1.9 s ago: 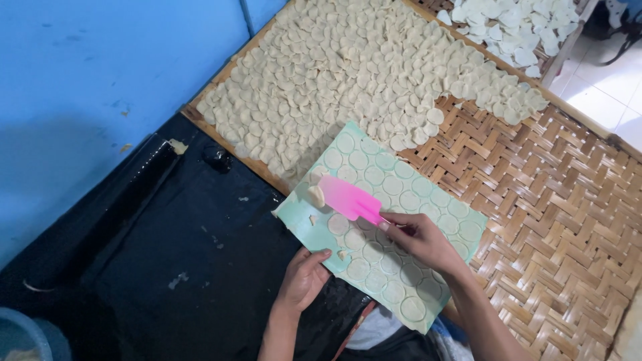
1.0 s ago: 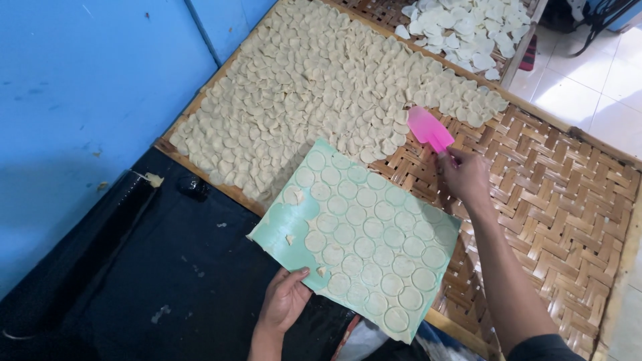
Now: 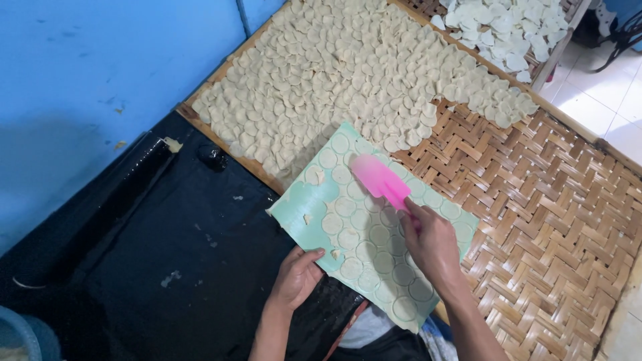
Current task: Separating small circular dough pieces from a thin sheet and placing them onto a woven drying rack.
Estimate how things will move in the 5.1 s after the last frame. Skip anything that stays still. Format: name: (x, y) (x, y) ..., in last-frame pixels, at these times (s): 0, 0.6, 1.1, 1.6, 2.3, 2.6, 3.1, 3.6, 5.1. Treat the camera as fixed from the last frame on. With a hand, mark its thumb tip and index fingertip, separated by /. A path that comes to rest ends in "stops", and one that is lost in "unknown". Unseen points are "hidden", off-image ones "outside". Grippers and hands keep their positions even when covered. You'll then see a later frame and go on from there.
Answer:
pink plastic spatula: (382, 182) (372, 190) (369, 189) (374, 187) (464, 147) (482, 131) (462, 119) (427, 149) (389, 171)
round dough piece: (342, 174) (341, 177) (336, 176) (346, 173) (437, 126) (459, 109) (445, 95) hidden hidden
right hand: (402, 215)/(406, 199) (396, 219)/(395, 206) (395, 220)/(392, 209) (400, 218)/(394, 212) (475, 181)/(480, 174) (490, 161)/(494, 156) (473, 143)/(476, 140) (445, 185)/(450, 172) (411, 204)/(408, 193)

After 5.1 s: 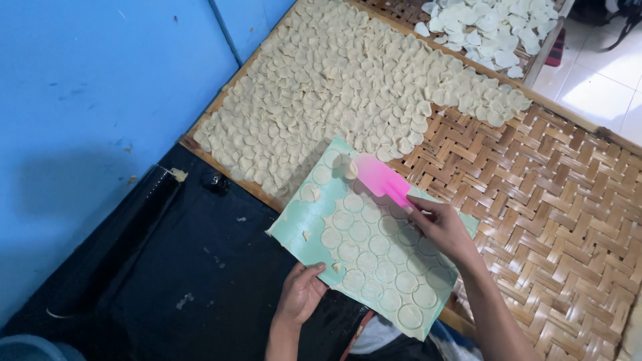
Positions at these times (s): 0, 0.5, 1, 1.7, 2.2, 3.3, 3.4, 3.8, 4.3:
pink plastic spatula: (383, 179) (449, 155) (449, 129) (458, 133) (400, 194) (390, 190) (389, 192) (384, 192) (448, 147)
green sheet with cut dough: (372, 238) (375, 240) (374, 234) (376, 222) (371, 214) stops
round dough piece: (351, 169) (423, 136) (426, 111) hidden hidden hidden hidden hidden hidden
round dough piece: hidden (370, 189) (370, 191) (375, 184) (360, 176) (364, 177) (363, 178) (356, 175) (431, 128)
round dough piece: (332, 158) (340, 160) (342, 163) (347, 153) (330, 152) stops
round dough piece: (321, 175) (327, 177) (330, 179) (335, 169) (321, 168) stops
round dough piece: (310, 194) (314, 195) (318, 195) (322, 188) (312, 185) stops
left hand: (321, 264)/(329, 249) (320, 264)/(329, 248) (324, 259)/(333, 248) (327, 253)/(335, 239) stops
right hand: (407, 211)/(405, 199) (464, 188)/(466, 181) (459, 154)/(464, 148) (468, 164)/(474, 150) (419, 225)/(420, 212) (409, 217)/(409, 206) (407, 219)/(410, 209) (408, 221)/(401, 215) (456, 173)/(459, 169)

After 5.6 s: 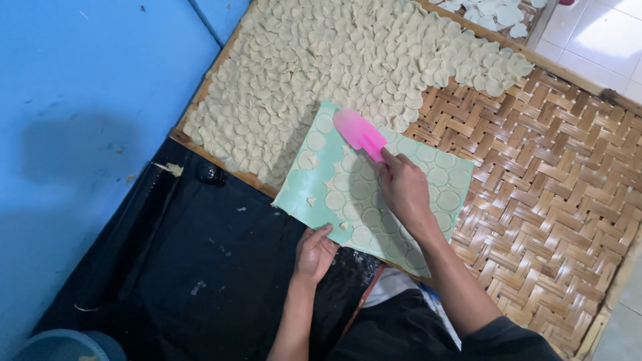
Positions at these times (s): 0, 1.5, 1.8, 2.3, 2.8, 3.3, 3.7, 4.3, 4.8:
pink plastic spatula: (361, 134) (459, 110) (470, 93) (472, 94) (354, 147) (345, 152) (348, 159) (445, 108) (460, 102)
round dough piece: (324, 123) (438, 87) (450, 69) hidden hidden hidden hidden hidden hidden
round dough piece: (315, 141) (313, 140) (313, 141) (312, 140) (314, 141) (314, 142) (314, 146) (421, 86) hidden
right hand: (383, 167)/(381, 148) (464, 143)/(470, 136) (477, 122)/(480, 116) (480, 134)/(489, 118) (381, 179)/(378, 162) (369, 180)/(369, 166) (375, 190)/(369, 178) (454, 140)/(461, 132) (465, 140)/(471, 123)

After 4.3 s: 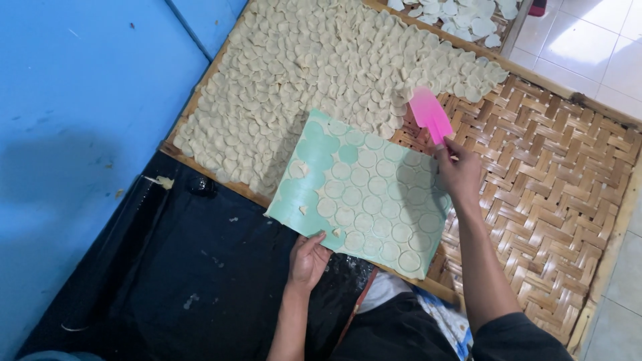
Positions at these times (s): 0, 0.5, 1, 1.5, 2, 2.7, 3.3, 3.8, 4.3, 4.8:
pink plastic spatula: (431, 115) (445, 110) (437, 114) (333, 171) (330, 178) (330, 184) (338, 171) (332, 174) (339, 157) (342, 159)
right hand: (441, 146)/(447, 138) (451, 145)/(456, 129) (444, 151)/(452, 140) (365, 198)/(361, 183) (362, 206)/(358, 189) (359, 211)/(354, 195) (366, 200)/(363, 184) (360, 202)/(356, 187) (366, 190)/(364, 172) (363, 191)/(363, 181)

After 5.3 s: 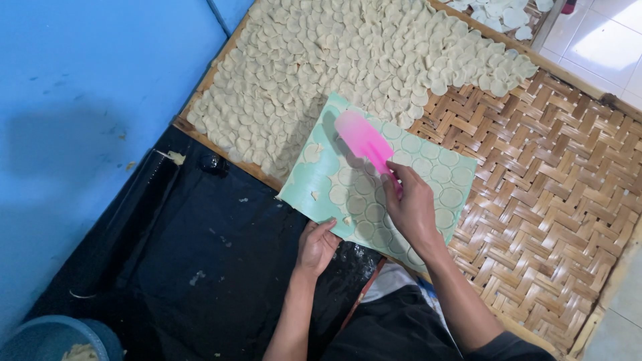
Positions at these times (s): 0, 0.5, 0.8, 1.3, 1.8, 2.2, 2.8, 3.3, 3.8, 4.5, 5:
pink plastic spatula: (365, 140) (345, 162) (345, 165) (439, 131) (457, 110) (437, 117) (392, 163) (385, 165) (411, 151) (455, 118) (418, 158)
round dough piece: (313, 152) (311, 155) (312, 155) (419, 107) (437, 89) hidden hidden hidden hidden hidden hidden
round dough piece: hidden hidden hidden (355, 159) (355, 160) (355, 158) (355, 158) (354, 155) (381, 132) (437, 98) hidden
right hand: (385, 177)/(389, 164) (372, 188)/(371, 173) (373, 192)/(369, 181) (450, 164)/(454, 157) (466, 141)/(473, 130) (450, 158)/(456, 142) (416, 192)/(417, 178) (410, 193)/(410, 180) (433, 184)/(429, 177) (468, 154)/(473, 139) (436, 189)/(439, 177)

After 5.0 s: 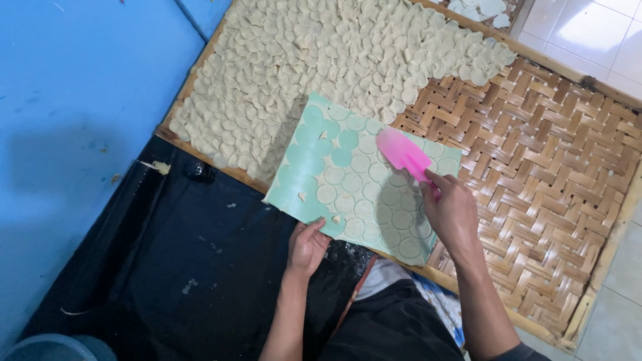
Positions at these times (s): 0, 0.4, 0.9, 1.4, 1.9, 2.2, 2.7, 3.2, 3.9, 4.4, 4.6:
pink plastic spatula: (404, 153) (400, 146) (397, 142) (391, 141) (393, 146) (367, 150) (386, 137) (408, 155) (397, 158) (408, 145) (438, 123)
round dough piece: (368, 144) (368, 144) hidden hidden hidden hidden hidden (369, 144) (370, 144) (380, 124) (415, 102)
right hand: (423, 184)/(427, 171) (423, 174)/(423, 160) (418, 169)/(419, 157) (411, 172)/(415, 159) (412, 172)/(414, 163) (391, 179)/(391, 165) (407, 177)/(408, 160) (428, 186)/(432, 174) (418, 187)/(420, 175) (427, 179)/(425, 172) (450, 159)/(456, 149)

